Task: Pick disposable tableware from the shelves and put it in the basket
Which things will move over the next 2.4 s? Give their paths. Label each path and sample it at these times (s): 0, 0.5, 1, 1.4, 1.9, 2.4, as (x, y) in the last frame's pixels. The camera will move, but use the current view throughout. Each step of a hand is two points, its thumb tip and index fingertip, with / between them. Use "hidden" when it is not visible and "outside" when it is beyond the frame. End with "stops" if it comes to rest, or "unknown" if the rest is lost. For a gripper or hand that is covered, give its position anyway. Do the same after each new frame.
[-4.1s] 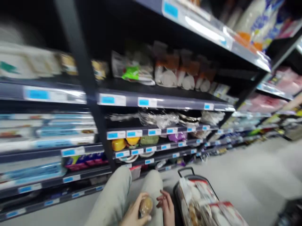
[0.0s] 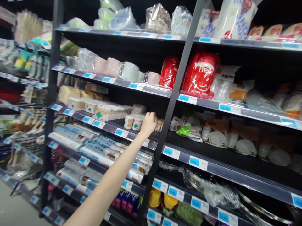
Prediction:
small clear toothpick jar: (154, 118) (179, 216) outside outside hidden hidden
left hand: (156, 121)/(155, 115) outside/(181, 206) outside outside outside outside

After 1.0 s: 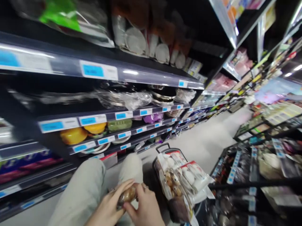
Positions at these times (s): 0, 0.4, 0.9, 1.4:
small clear toothpick jar: (128, 195) (135, 204) (188, 170) (172, 171)
left hand: (120, 206)/(134, 182) (129, 211)/(134, 181) (94, 185)/(87, 178) (93, 189)/(85, 180)
right hand: (128, 206)/(130, 189) (142, 206)/(143, 195) (185, 170)/(189, 170) (172, 170)/(175, 171)

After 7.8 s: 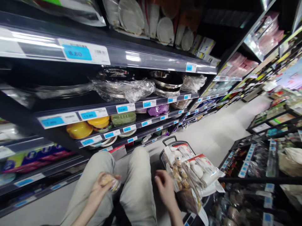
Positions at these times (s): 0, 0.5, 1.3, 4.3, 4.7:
small clear toothpick jar: (109, 182) (177, 185) (188, 171) hidden hidden
wrapped pack of white disposable bowls: (107, 142) (107, 142) (107, 142) (109, 140) (121, 151)
left hand: (117, 180)/(110, 176) (130, 191)/(133, 171) (102, 179)/(91, 170) (103, 139)/(106, 140) (116, 159)/(117, 156)
right hand: (158, 178)/(157, 173) (181, 196)/(174, 178) (185, 173)/(189, 169) unknown

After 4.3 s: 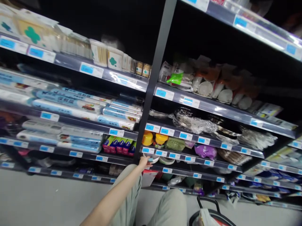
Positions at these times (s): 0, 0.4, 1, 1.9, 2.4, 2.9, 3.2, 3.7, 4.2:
wrapped pack of white disposable bowls: (152, 159) (157, 174) (157, 178) (158, 180) (158, 181) (157, 181) (158, 181) (156, 185) (157, 182)
left hand: (151, 155)/(151, 157) (153, 180)/(154, 178) (154, 181)/(155, 175) (154, 182)/(156, 175) (155, 181)/(155, 177) (154, 182)/(154, 173) (154, 184)/(155, 177) (153, 184)/(154, 177) (152, 176)/(152, 174)

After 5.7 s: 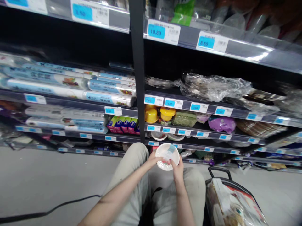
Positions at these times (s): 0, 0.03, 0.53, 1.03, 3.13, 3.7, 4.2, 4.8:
left hand: (165, 159)/(165, 151) (164, 159)/(165, 151) (165, 159)/(165, 149) (164, 159)/(164, 152) (165, 158)/(164, 153) (164, 159)/(164, 153) (164, 159)/(164, 153) (164, 152)/(167, 153)

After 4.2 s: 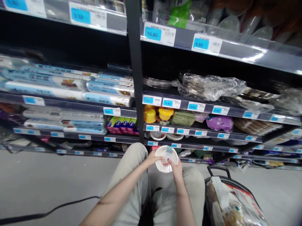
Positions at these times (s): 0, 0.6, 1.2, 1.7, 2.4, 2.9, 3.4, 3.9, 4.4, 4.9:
left hand: (164, 158)/(163, 152) (163, 152)/(166, 153) (161, 149)/(163, 149) (163, 152)/(165, 152) (163, 156)/(165, 150) (163, 153)/(165, 150) (159, 149)/(161, 148) (164, 156)/(165, 155) (165, 158)/(165, 156) (164, 160)/(165, 155)

